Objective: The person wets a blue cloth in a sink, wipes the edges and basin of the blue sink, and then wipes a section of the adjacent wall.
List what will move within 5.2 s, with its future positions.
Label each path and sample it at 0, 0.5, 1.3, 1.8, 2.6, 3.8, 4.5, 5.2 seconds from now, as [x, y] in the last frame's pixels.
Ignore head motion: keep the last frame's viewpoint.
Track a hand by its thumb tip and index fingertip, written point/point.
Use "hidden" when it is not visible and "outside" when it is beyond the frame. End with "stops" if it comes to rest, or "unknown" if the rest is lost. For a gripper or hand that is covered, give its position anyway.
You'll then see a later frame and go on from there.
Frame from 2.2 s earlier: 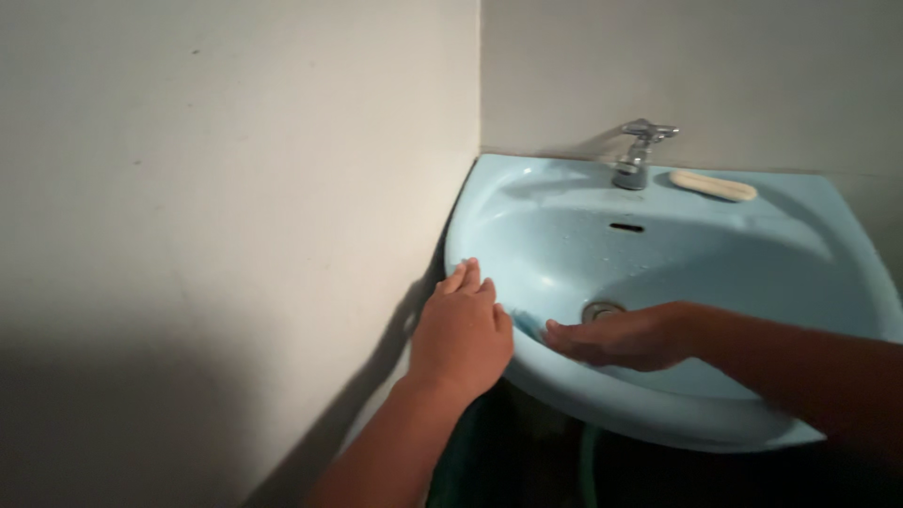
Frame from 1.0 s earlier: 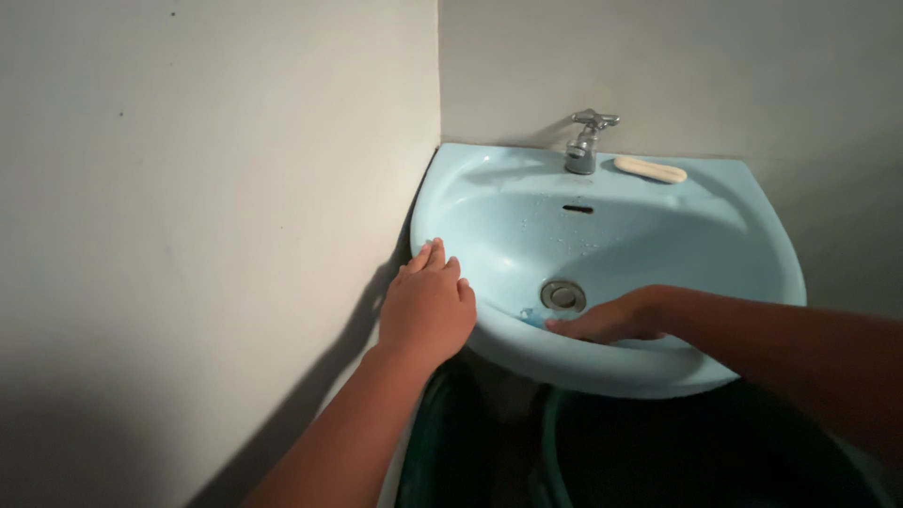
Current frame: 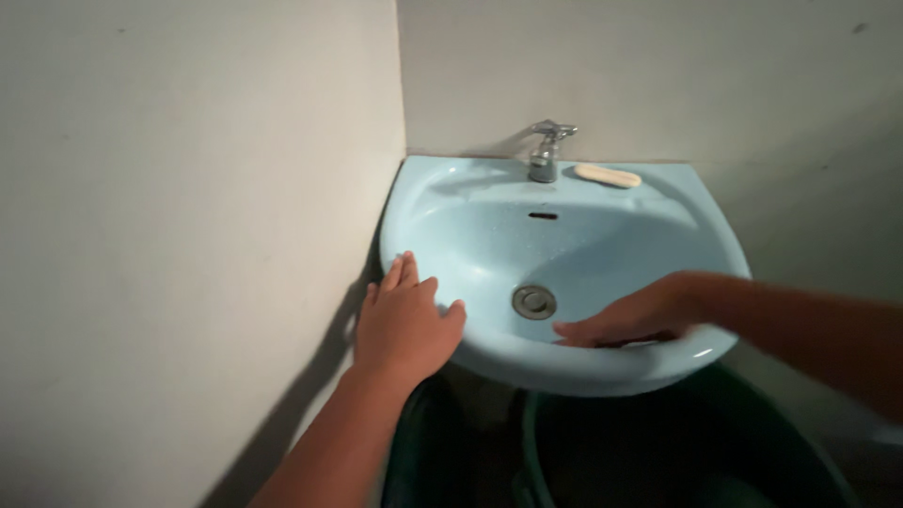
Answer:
blue cloth: [540, 336] [535, 331] [573, 341] [602, 349] hidden [621, 299] [538, 321] [525, 230]
left hand: [457, 305]/[430, 283] [457, 302]/[430, 278] [459, 301]/[433, 284] [589, 347]/[594, 324] [685, 330]/[662, 331] [619, 340]/[633, 330] [542, 308]/[525, 309] [542, 210]/[533, 207]
right hand: [558, 331]/[571, 349] [538, 334]/[566, 341] [560, 331]/[579, 346] [618, 334]/[600, 346] [709, 266]/[675, 276] [724, 259]/[692, 246] [633, 187]/[626, 180] [562, 139]/[556, 135]

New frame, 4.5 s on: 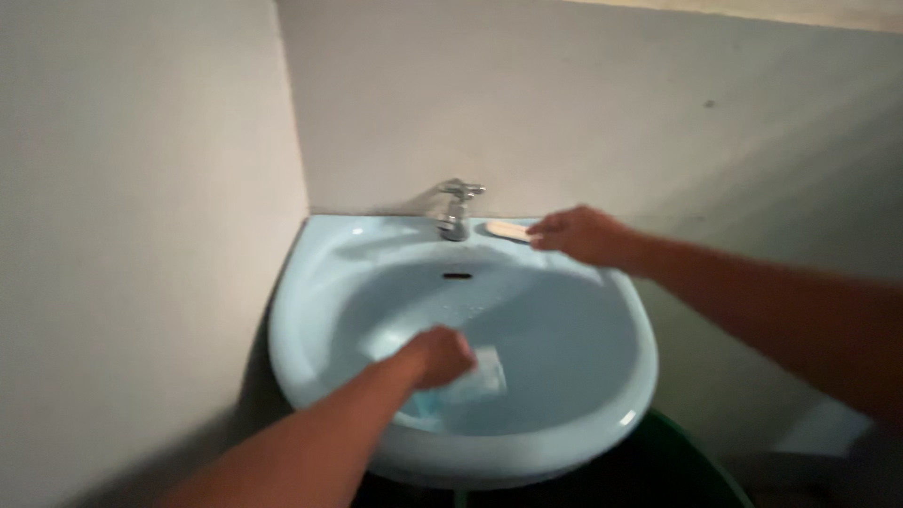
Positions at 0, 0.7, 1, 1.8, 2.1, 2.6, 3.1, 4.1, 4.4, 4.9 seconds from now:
blue cloth: [459, 384] [435, 293] [435, 309] [453, 326] [437, 331] [473, 326] [475, 324] [445, 316] [435, 323] [429, 304]
left hand: [461, 370]/[445, 372] [449, 272]/[442, 267] [441, 273]/[433, 270] [440, 274]/[438, 279] [444, 278]/[444, 271] [431, 268]/[443, 266] [450, 275]/[446, 273] [436, 245]/[419, 264] [458, 272]/[442, 274] [401, 255]/[394, 262]
right hand: [535, 245]/[530, 237] [468, 196]/[464, 192] [473, 196]/[454, 182] [457, 271]/[451, 282] [444, 265]/[447, 277] [492, 257]/[497, 263] [494, 261]/[493, 265] [462, 274]/[457, 273] [486, 283]/[475, 272] [464, 290]/[462, 296]

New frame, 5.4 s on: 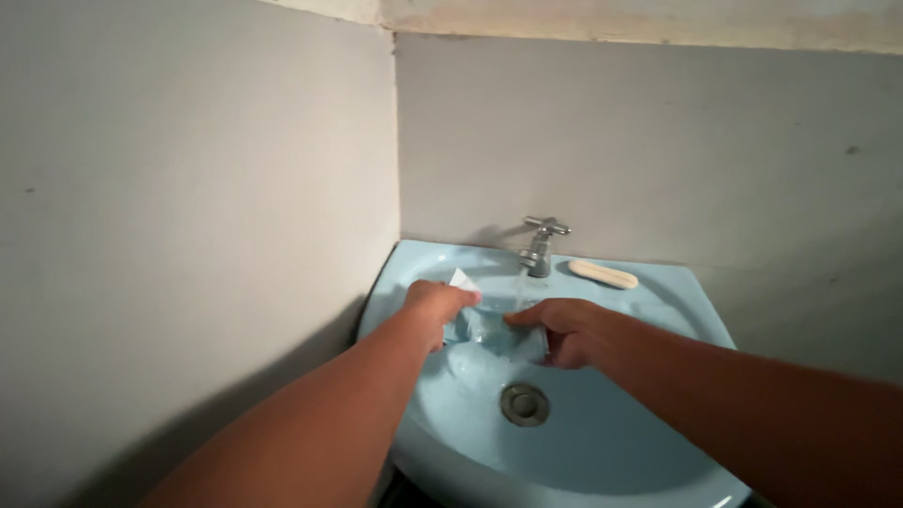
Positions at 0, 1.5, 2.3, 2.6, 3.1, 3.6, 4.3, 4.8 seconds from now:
blue cloth: [490, 332] [565, 348] [460, 340] [482, 336] [560, 352] [527, 355] [486, 342] [503, 340]
left hand: [479, 294]/[453, 296] [537, 329]/[521, 327] [445, 313]/[433, 311] [473, 314]/[455, 315] [538, 311]/[526, 313] [544, 331]/[535, 323] [502, 300]/[489, 311] [487, 321]/[487, 325]
right hand: [506, 315]/[507, 323] [594, 339]/[591, 335] [493, 335]/[493, 332] [520, 312]/[514, 321] [581, 343]/[578, 341] [574, 355]/[563, 336] [547, 360]/[548, 372] [522, 325]/[513, 330]

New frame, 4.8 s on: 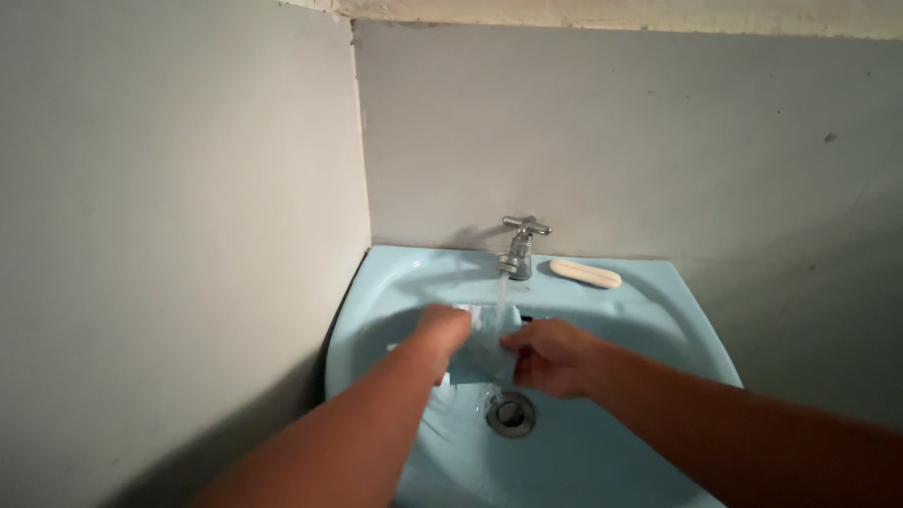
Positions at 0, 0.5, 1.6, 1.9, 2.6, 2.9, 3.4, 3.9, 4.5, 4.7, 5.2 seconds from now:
blue cloth: [483, 346] [502, 362] [503, 357] [528, 353] [534, 349] [544, 361] [462, 340] [488, 495] [395, 380] [370, 349] [419, 412]
left hand: [465, 326]/[466, 330] [496, 298]/[511, 331] [508, 331]/[500, 320] [524, 330]/[518, 315] [533, 349]/[520, 343] [527, 355]/[522, 362] [447, 352]/[436, 340] [556, 504]/[545, 485] [513, 483]/[512, 472] [425, 441]/[424, 431] [557, 504]/[545, 492]
right hand: [502, 331]/[493, 336] [519, 313]/[524, 333] [559, 265]/[553, 265] [538, 350]/[527, 350] [552, 354]/[545, 355] [559, 366]/[550, 368] [597, 411]/[590, 400] [614, 443]/[604, 432] [645, 457]/[643, 465] [664, 454]/[650, 470] [649, 460]/[641, 467]

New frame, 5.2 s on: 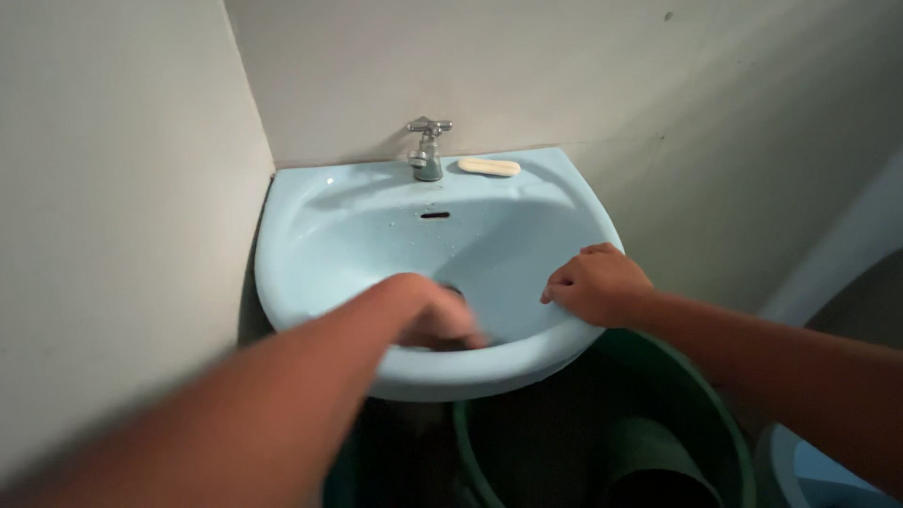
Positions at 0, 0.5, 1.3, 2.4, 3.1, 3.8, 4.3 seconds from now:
blue cloth: [363, 297] [421, 342] [431, 338] hidden hidden hidden hidden
left hand: [485, 334]/[477, 335] [459, 329]/[444, 331] [451, 336]/[437, 336] [388, 336]/[381, 350] [396, 312]/[377, 337] stops
right hand: [550, 288]/[547, 298] [549, 291]/[548, 296] [447, 338]/[486, 351] [466, 343]/[475, 359] [450, 316]/[471, 335] [515, 317]/[532, 315] [479, 314]/[498, 324]

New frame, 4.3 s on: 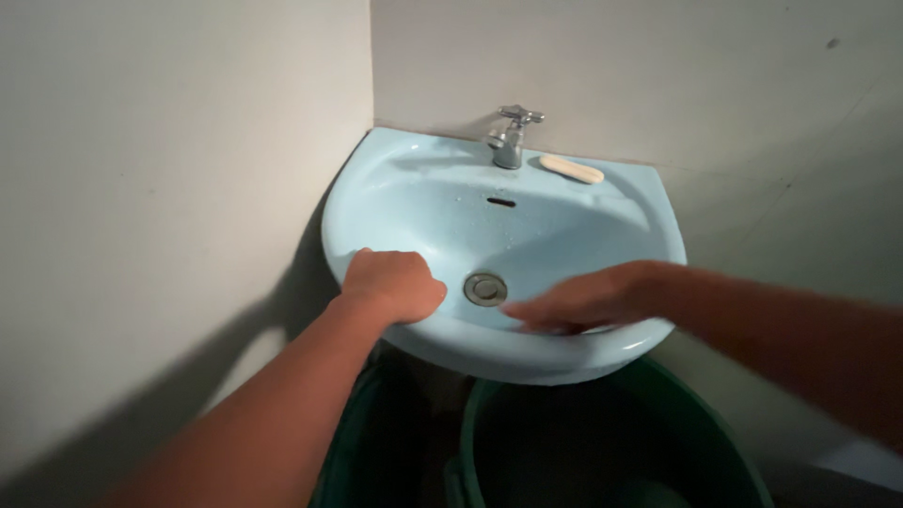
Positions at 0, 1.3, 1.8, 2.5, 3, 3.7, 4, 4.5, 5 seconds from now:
blue cloth: hidden [510, 327] [458, 316] [500, 304] [493, 254] [523, 328] [407, 252] [405, 242] [413, 321]
left hand: [428, 288]/[411, 301] [428, 286]/[409, 304] [429, 285]/[410, 301] [456, 281]/[458, 256] [502, 238]/[498, 226] [492, 324]/[488, 330] [396, 306]/[397, 301] [395, 291]/[409, 281] [426, 331]/[419, 323]
right hand: [509, 306]/[527, 326] [524, 333]/[508, 337] [498, 327]/[481, 338] [526, 311]/[509, 303] [532, 252]/[530, 234] [554, 274]/[550, 281] [574, 293]/[566, 298] [563, 309]/[555, 311] [561, 312]/[554, 313]

